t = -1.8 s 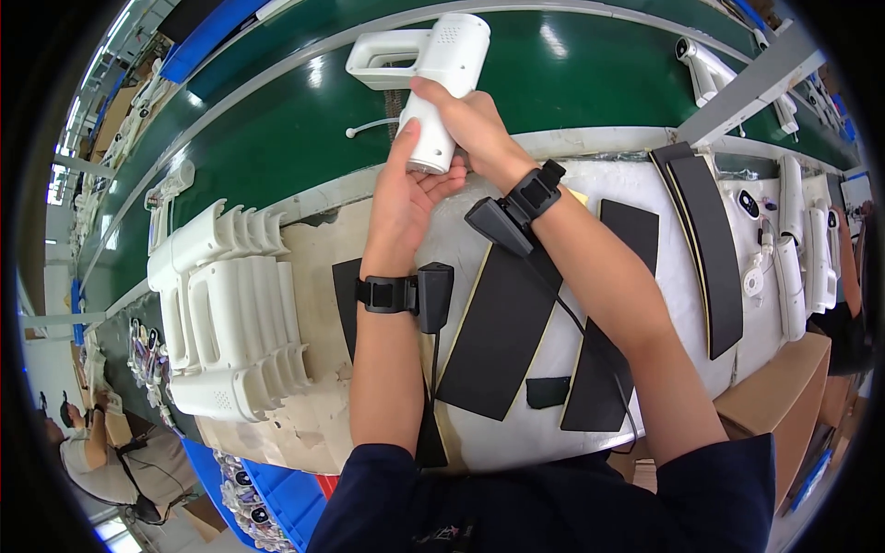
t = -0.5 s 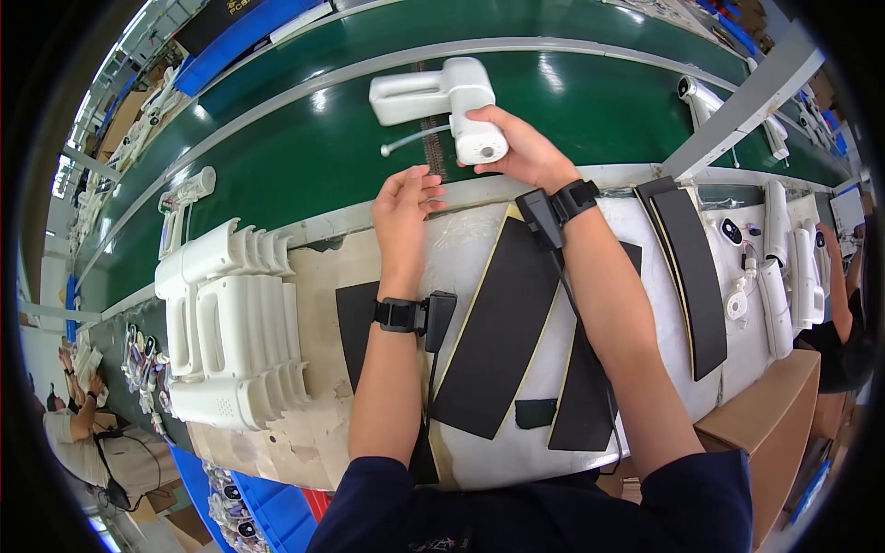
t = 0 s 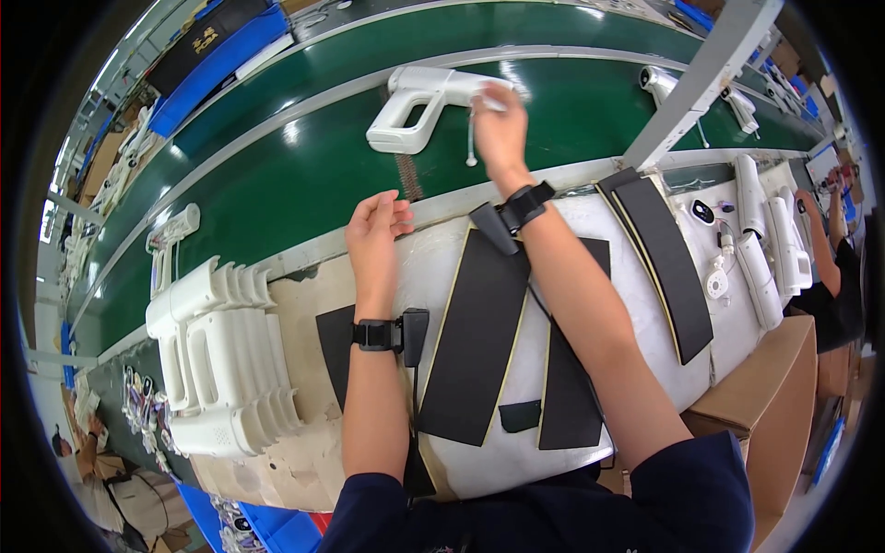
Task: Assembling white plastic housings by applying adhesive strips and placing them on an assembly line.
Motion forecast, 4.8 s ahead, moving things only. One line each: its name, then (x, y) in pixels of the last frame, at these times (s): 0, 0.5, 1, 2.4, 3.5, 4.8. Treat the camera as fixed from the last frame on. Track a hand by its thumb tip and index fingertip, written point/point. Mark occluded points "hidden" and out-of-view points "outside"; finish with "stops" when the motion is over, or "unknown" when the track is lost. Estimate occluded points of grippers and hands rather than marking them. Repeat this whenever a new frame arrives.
white gun-shaped housing with tube: (431, 94) (507, 66) stops
black adhesive foam sheet with yellow backing: (476, 336) (476, 336) (496, 359) (439, 280) (436, 284) hidden
left hand: (396, 193)/(405, 191) (509, 266)/(489, 225) (509, 272)/(495, 250) (390, 200)/(390, 190) (388, 201)/(389, 191) unknown
right hand: (480, 98)/(489, 88) (347, 175)/(337, 178) (359, 153)/(349, 156) (393, 183)/(394, 185) (392, 185)/(393, 185) unknown

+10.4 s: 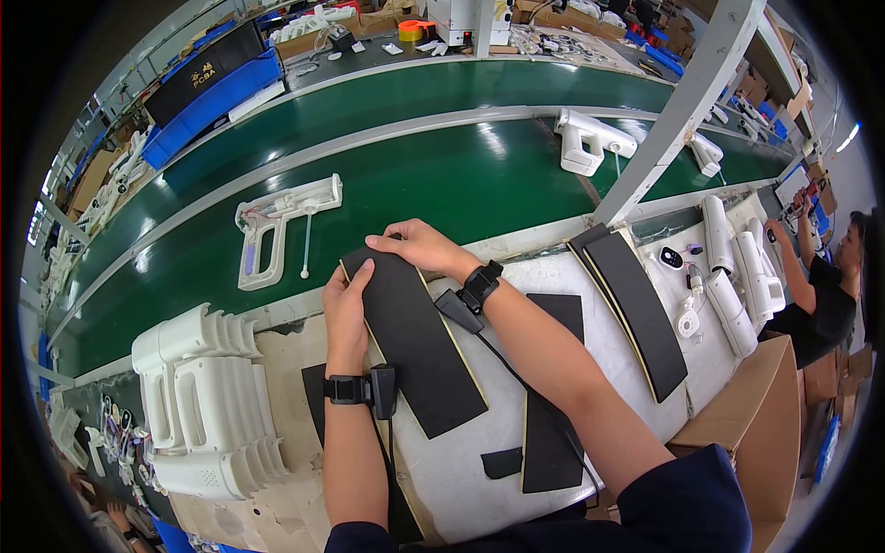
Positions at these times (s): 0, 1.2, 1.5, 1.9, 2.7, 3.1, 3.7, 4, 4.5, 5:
white housing cover shell: (166, 344) (166, 344) (166, 344) (166, 344) (166, 344) (166, 344) (166, 344) (166, 344) (158, 354) (140, 275)
black adhesive foam sheet with yellow backing: (413, 343) (398, 338) (395, 338) (386, 335) (401, 343) (393, 338) (399, 336) (399, 340) (440, 371) (421, 352)
small black foam pad: hidden (330, 242) (295, 199) (268, 195) (265, 204) stops
small black foam pad: hidden hidden hidden hidden (396, 249) (366, 182) (339, 229) (344, 229) (349, 223) hidden
right hand: (369, 238)/(382, 256) (403, 217)/(399, 217) (373, 185)/(374, 173) (326, 190)/(318, 175) (401, 252)/(381, 243) (362, 190)/(352, 190) (344, 230)/(322, 238) (348, 229)/(325, 236) (182, 353)/(175, 333) (189, 279)/(167, 238)

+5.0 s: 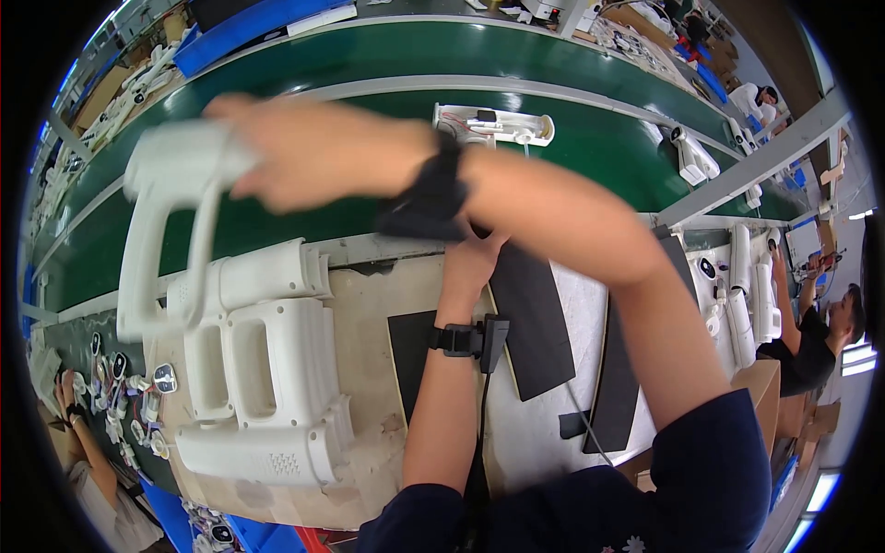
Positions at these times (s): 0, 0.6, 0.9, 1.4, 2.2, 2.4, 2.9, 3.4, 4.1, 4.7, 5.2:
white housing half with wiring and tube: (489, 130) (489, 130) (489, 130) (526, 132) (543, 142) (549, 142) (553, 133) (584, 148) (551, 141) (540, 138) (541, 126)
white housing cover shell: (194, 173) (503, 116) (507, 122) (519, 124) (535, 133) (536, 128) (525, 128) (541, 141) (509, 132) (521, 133) (534, 121)
black adhesive foam sheet with yellow backing: (534, 311) (533, 298) (535, 296) (540, 295) (556, 328) (561, 339) stops
left hand: (500, 224)/(484, 203) (518, 219)/(495, 206) (519, 219)/(495, 206) (521, 217)/(497, 206) (562, 254)/(524, 215) (559, 246)/(533, 207) (515, 203)/(493, 189) (526, 217)/(516, 204) (457, 200)/(488, 190) (512, 205)/(470, 182) (512, 204)/(480, 185)
right hand: (265, 187)/(240, 129) (536, 127)/(511, 92) (533, 137)/(510, 101) (518, 90)/(530, 105) (544, 140)/(546, 138) (537, 141)/(534, 156) (544, 125)/(505, 123) (541, 120)/(521, 116) (484, 154)/(484, 146) (501, 162)/(481, 145) (525, 157)/(481, 146)

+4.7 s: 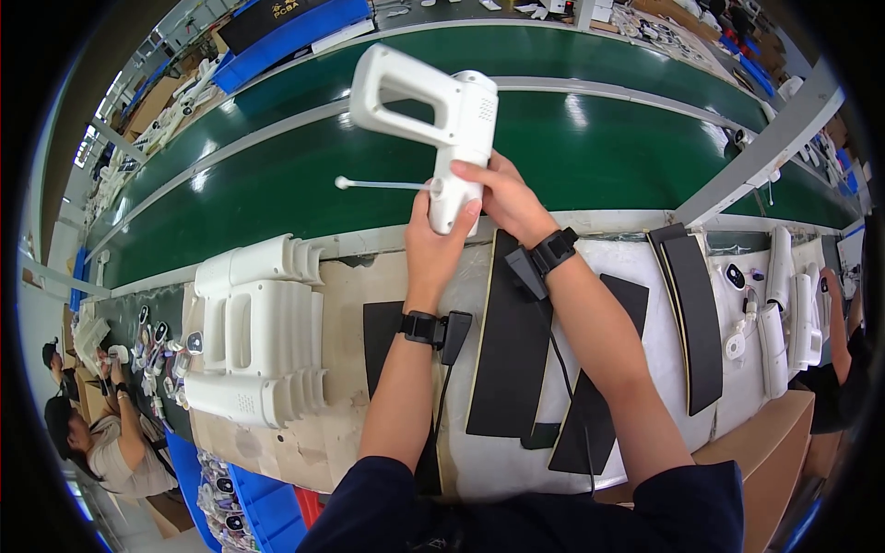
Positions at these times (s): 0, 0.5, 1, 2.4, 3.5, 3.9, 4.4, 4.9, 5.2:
white housing half with wiring and tube: (456, 135) (452, 124) (441, 129) (452, 154) (541, 127) stops
white housing cover shell: (466, 133) (468, 121) (446, 127) (454, 142) (542, 120) stops
black adhesive foam sheet with yellow backing: (510, 339) (510, 339) (510, 339) (510, 339) (510, 339) (519, 345) (494, 308) (501, 309) (504, 311)
left hand: (473, 203)/(441, 185) (471, 203)/(448, 187) (458, 200)/(440, 184) (445, 191)/(469, 209) (499, 229)/(485, 219) (517, 268)/(515, 236) (471, 214)/(470, 205) (480, 217)/(477, 209) (480, 217)/(475, 207)
right hand: (457, 163)/(452, 148) (478, 155)/(448, 150) (456, 153)/(440, 152) (463, 152)/(451, 168) (490, 112)/(501, 99) (405, 194)/(401, 181) (446, 199)/(446, 194) (462, 205)/(455, 198) (461, 212)/(454, 200)

